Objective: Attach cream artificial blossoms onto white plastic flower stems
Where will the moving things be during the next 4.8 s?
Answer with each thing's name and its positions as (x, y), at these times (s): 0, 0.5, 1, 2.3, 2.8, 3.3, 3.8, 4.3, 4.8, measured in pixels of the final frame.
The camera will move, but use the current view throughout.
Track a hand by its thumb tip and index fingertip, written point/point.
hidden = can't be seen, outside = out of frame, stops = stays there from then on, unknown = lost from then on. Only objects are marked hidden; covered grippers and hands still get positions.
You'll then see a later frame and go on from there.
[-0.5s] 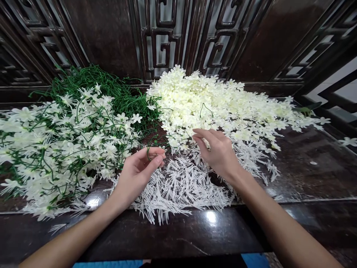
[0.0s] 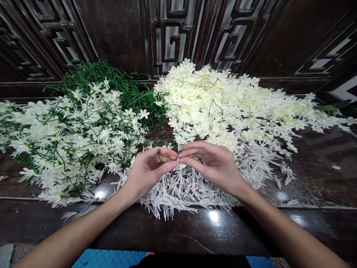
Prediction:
green branched plastic stem: (160, 154) (149, 147) (153, 148) (153, 154) (165, 154) (171, 162) (176, 160) stops
cream artificial blossom: (179, 161) (168, 152) (171, 155) (177, 160) (184, 152) (184, 152) (181, 156) stops
white spiky plastic flower piece: hidden hidden (182, 153) (180, 160) (188, 151) (188, 151) (185, 156) stops
left hand: (179, 163)/(178, 157) (168, 152)/(167, 150) (171, 156)/(170, 153) (175, 162)/(173, 159) (170, 154)/(174, 152) (171, 156)/(173, 159) (175, 162)/(177, 161) stops
right hand: (182, 163)/(180, 151) (183, 164)/(178, 160) (189, 161)/(181, 154) (176, 171)/(172, 158) (183, 157)/(182, 156) (185, 157)/(184, 160) (182, 161)/(180, 163) (183, 163)/(182, 165) (184, 163)/(183, 167)

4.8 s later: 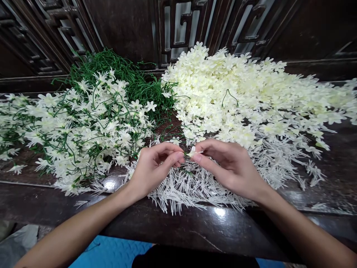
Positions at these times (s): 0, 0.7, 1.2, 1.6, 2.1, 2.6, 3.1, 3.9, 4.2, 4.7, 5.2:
green branched plastic stem: (185, 156) (185, 158) (185, 160) (184, 162) (184, 163) (183, 164) (182, 166) (169, 140) (162, 128) (163, 134) (174, 144)
cream artificial blossom: (192, 152) (190, 152) (189, 153) (188, 155) (189, 156) (187, 159) (187, 160) (175, 129) (166, 117) (169, 122) (170, 125)
white spiky plastic flower piece: (197, 152) (196, 153) (194, 154) (194, 155) (193, 156) (191, 159) (190, 161) (177, 127) (168, 115) (170, 120) (172, 123)
left hand: (184, 156)/(185, 156) (183, 157)/(188, 155) (182, 158)/(184, 162) (182, 159)/(184, 165) (181, 159)/(184, 166) (180, 160)/(183, 169) (174, 162)/(180, 171) (165, 138)/(165, 130) (164, 140)/(171, 136) (170, 144)/(174, 132) (183, 156)/(185, 145)
right hand: (194, 158)/(193, 162) (192, 159)/(189, 162) (191, 160)/(190, 164) (191, 161)/(186, 164) (192, 161)/(189, 165) (192, 163)/(181, 166) (189, 165)/(183, 169) (201, 142)/(197, 143) (185, 164)/(172, 152) (187, 159)/(177, 152) (189, 158)/(183, 149)

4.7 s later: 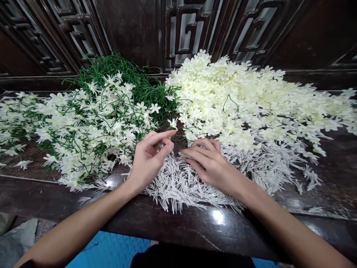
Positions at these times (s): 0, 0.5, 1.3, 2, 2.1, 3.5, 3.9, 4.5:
green branched plastic stem: (167, 134) (177, 144) (171, 139) (174, 147) (175, 147) (183, 145) (183, 145) (176, 145)
cream artificial blossom: (173, 124) (174, 126) (176, 130) hidden hidden hidden hidden (183, 137)
white spiky plastic flower piece: (174, 121) (175, 124) (178, 128) hidden hidden hidden hidden (184, 135)
cream artificial blossom: (183, 155) (186, 155) (180, 143) (189, 154) (188, 152) (190, 156) stops
white spiky plastic flower piece: hidden hidden (189, 152) (192, 152) (192, 152) (193, 156) stops
left hand: (174, 145)/(178, 133) (185, 156)/(187, 146) (180, 148)/(180, 140) (187, 157)/(192, 150) (188, 157)/(191, 150) (189, 161)/(191, 153) (186, 159)/(191, 152) (186, 159)/(190, 155)
right hand: (189, 159)/(179, 152) (191, 158)/(186, 149) (193, 158)/(184, 152) (196, 157)/(192, 157) (196, 158)/(192, 156) (194, 160)/(195, 158) (195, 158)/(196, 157) (187, 172)/(185, 147)

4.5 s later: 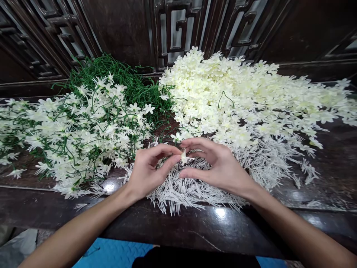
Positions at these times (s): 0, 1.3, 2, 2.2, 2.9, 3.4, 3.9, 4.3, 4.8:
green branched plastic stem: (170, 147) (174, 150) (182, 155) (182, 155) (183, 158) (182, 160) stops
cream artificial blossom: (184, 157) (190, 151) (192, 151) (191, 151) (187, 156) (186, 159) (185, 162) (185, 163) (187, 160)
white spiky plastic flower piece: (189, 159) (195, 149) (198, 150) (197, 150) (192, 156) (190, 159) (189, 162) (188, 163) (191, 159)
left hand: (181, 160)/(185, 156) (180, 157)/(182, 156) (177, 156)/(183, 157) (177, 156)/(182, 156) (176, 159)/(185, 159) (176, 160)/(186, 162) stops
right hand: (183, 173)/(179, 148) (189, 158)/(186, 157) (193, 157)/(189, 155) (193, 158)/(191, 160) (189, 161)/(185, 165) (191, 163)/(182, 163) (192, 164)/(183, 164) (190, 164)/(182, 165) (187, 163)/(185, 168)

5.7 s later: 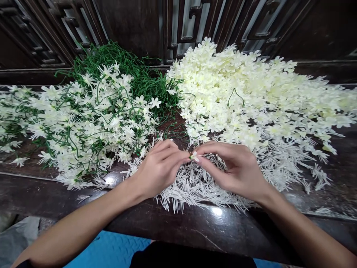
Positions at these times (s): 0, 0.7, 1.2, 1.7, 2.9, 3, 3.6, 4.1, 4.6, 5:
green branched plastic stem: (190, 157) (123, 79) hidden hidden hidden hidden hidden hidden hidden hidden
cream artificial blossom: (194, 156) (134, 84) hidden hidden hidden hidden hidden hidden hidden hidden
white spiky plastic flower piece: (198, 158) (138, 84) hidden hidden hidden hidden hidden hidden hidden hidden
green branched plastic stem: hidden hidden (87, 93) (95, 97) (158, 155) (156, 149) (162, 160) (162, 160) (166, 157) (167, 160)
cream artificial blossom: hidden hidden hidden hidden (194, 138) (194, 139) (191, 154) (186, 153) (186, 152) (191, 156)
left hand: (186, 159)/(192, 158) (128, 114)/(124, 96) (101, 98)/(97, 95) (103, 98)/(84, 104) (178, 144)/(171, 126) (177, 143)/(165, 128) (191, 162)/(188, 153) (185, 155)/(186, 152) (185, 154)/(186, 153) (188, 159)/(191, 156)
right hand: (199, 160)/(192, 159) (196, 151)/(190, 147) (196, 151)/(189, 142) (193, 154)/(185, 142) (198, 149)/(193, 148) (198, 149)/(193, 147) (197, 162)/(197, 152) (197, 162)/(195, 161) (198, 158)/(195, 163) (200, 157)/(195, 162)

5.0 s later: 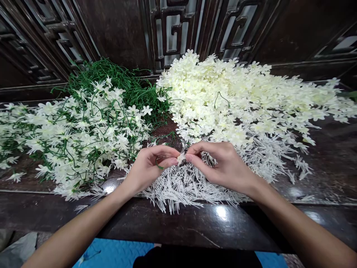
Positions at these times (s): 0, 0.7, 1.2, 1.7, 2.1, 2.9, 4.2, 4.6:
green branched plastic stem: (160, 164) (159, 164) (160, 165) (160, 163) (161, 162) (172, 152) (178, 155) (178, 153)
cream artificial blossom: (181, 159) (180, 159) (179, 158) (180, 160) (179, 157) (187, 154) (185, 160) (188, 152)
white spiky plastic flower piece: (184, 158) (183, 157) (182, 157) (182, 159) (184, 158) (189, 152) (188, 159) (192, 150)
left hand: (179, 161)/(181, 159) (179, 161)/(180, 158) (179, 160)/(181, 157) (175, 163)/(183, 161) (177, 162)/(179, 158) (173, 160)/(180, 150) (177, 159)/(182, 155) (174, 156)/(179, 157)
right hand: (188, 158)/(185, 163) (187, 162)/(185, 164) (186, 161)/(180, 162) (184, 161)/(184, 160) (179, 175)/(177, 151) (186, 156)/(188, 159) (185, 167)/(185, 166) (188, 155)/(187, 157)

